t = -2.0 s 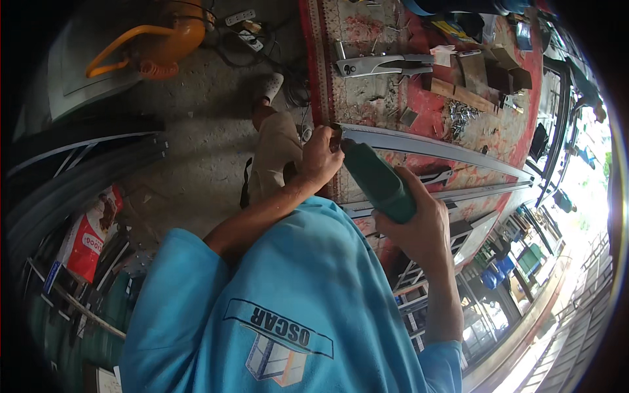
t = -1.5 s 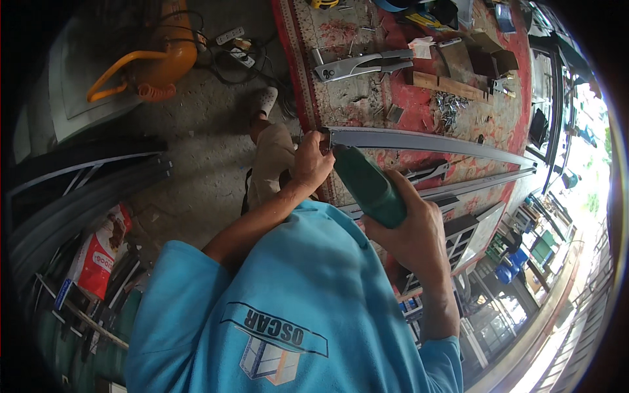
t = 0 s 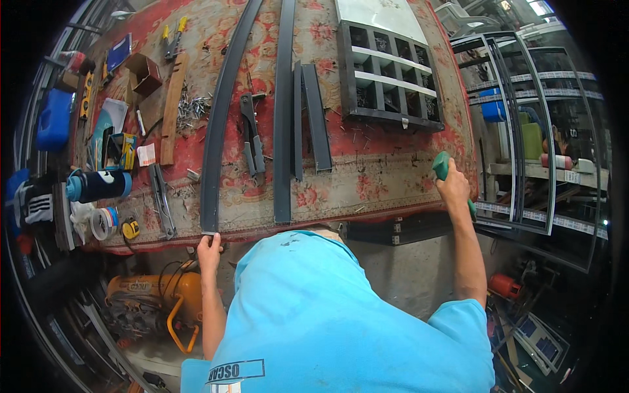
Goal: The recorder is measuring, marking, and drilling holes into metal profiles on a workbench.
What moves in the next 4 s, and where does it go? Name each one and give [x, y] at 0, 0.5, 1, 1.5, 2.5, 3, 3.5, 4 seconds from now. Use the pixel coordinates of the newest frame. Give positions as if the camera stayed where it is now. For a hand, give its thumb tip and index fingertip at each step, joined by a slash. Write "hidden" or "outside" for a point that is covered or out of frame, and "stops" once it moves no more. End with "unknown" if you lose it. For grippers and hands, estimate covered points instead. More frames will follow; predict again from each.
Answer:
green electric drill: [444, 171] [417, 173] [415, 177] stops
black hand rivet gun: [251, 133] [251, 133] [251, 133] [251, 133] [251, 133] [285, 135] [376, 213] [315, 198]
left hand: [217, 233]/[218, 239] [218, 238]/[216, 241] [226, 238]/[222, 237] [236, 238]/[233, 233] [214, 231]/[219, 230] [216, 226]/[217, 220] [259, 185]/[259, 179] [267, 162]/[270, 161]
right hand: [441, 183]/[451, 162] [400, 191]/[420, 170] [362, 144]/[363, 136] [366, 136]/[370, 130] [243, 150]/[257, 114] [288, 148]/[292, 140] [394, 230]/[387, 216] [328, 231]/[319, 202]

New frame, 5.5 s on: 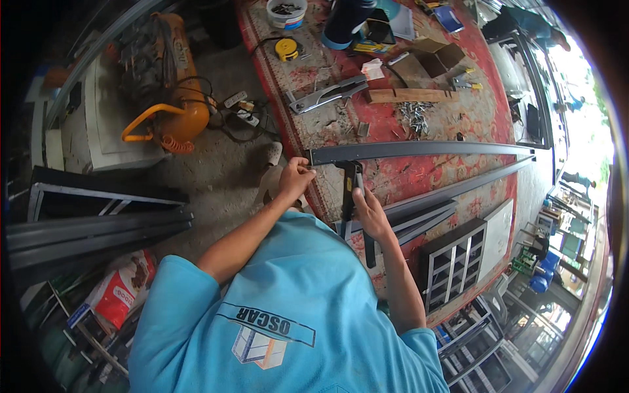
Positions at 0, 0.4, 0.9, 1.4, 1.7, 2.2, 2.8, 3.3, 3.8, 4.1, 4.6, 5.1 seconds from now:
black hand rivet gun: [352, 196] [331, 185] [326, 173] [329, 163] [329, 169] [338, 180] [332, 184] [331, 183] [330, 182] [332, 183] [334, 188] [373, 201]
left hand: [316, 171]/[311, 166] [317, 170]/[313, 169] [318, 168]/[314, 169] [316, 169]/[317, 167] [308, 150]/[320, 166] [297, 137]/[315, 155] [295, 131]/[314, 151] [296, 134]/[315, 154] [297, 133]/[314, 154] [297, 134]/[315, 154] [300, 133]/[318, 153] [310, 143]/[319, 157]
right hand: [355, 190]/[352, 190] [336, 176]/[340, 184] [333, 175]/[344, 178] [324, 185]/[339, 185] [315, 188]/[321, 179] [329, 209]/[333, 204] [322, 207]/[328, 204] [314, 207]/[321, 209] [310, 200]/[322, 204] [314, 203]/[323, 199] [317, 208]/[327, 196] [345, 205]/[343, 209]

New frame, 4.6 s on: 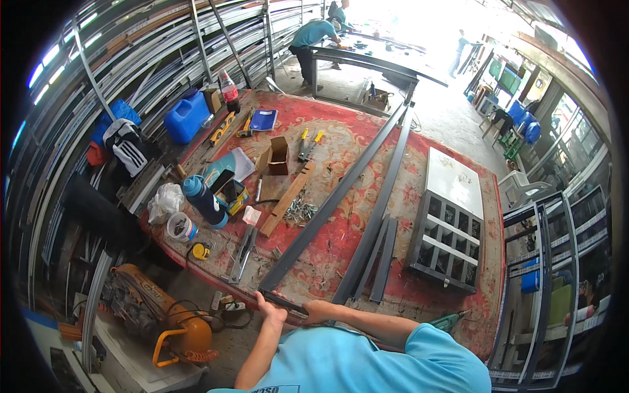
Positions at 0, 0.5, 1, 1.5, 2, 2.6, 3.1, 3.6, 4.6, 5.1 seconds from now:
black hand rivet gun: [287, 305] [299, 293] [354, 291] [366, 285] [366, 284] [369, 283] [371, 281] [373, 281] [407, 293] [402, 296]
left hand: [252, 292]/[274, 293] [261, 291]/[277, 294] [276, 307]/[281, 310] [287, 308]/[290, 310] unknown
right hand: [301, 324]/[304, 311] [308, 307]/[316, 309] [362, 308]/[361, 305] [373, 309]/[370, 303] [375, 307]/[372, 303] [375, 307]/[372, 301] [376, 305]/[373, 300] [382, 307]/[379, 301] [405, 308]/[404, 317] [391, 312]/[401, 308]

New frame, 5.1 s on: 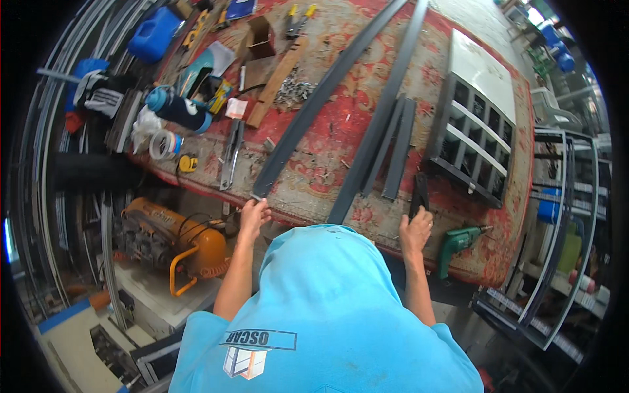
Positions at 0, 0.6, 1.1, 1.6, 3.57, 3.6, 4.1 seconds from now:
short wide dark grey metal profile: [400, 148] [387, 153] [254, 153] [239, 160] [194, 240] [193, 243] [191, 247]
left hand: [265, 199]/[266, 200] [254, 221]/[254, 219] [289, 205]/[280, 183] [252, 209]/[250, 193] [235, 232]/[225, 227] [235, 235]/[225, 230] [242, 239]/[231, 234]
right hand: [407, 214]/[418, 209] [383, 179]/[392, 172] [331, 186]/[318, 166] [274, 196]/[270, 183] [293, 206]/[275, 202] [293, 205]/[275, 202] [296, 195]/[285, 188]

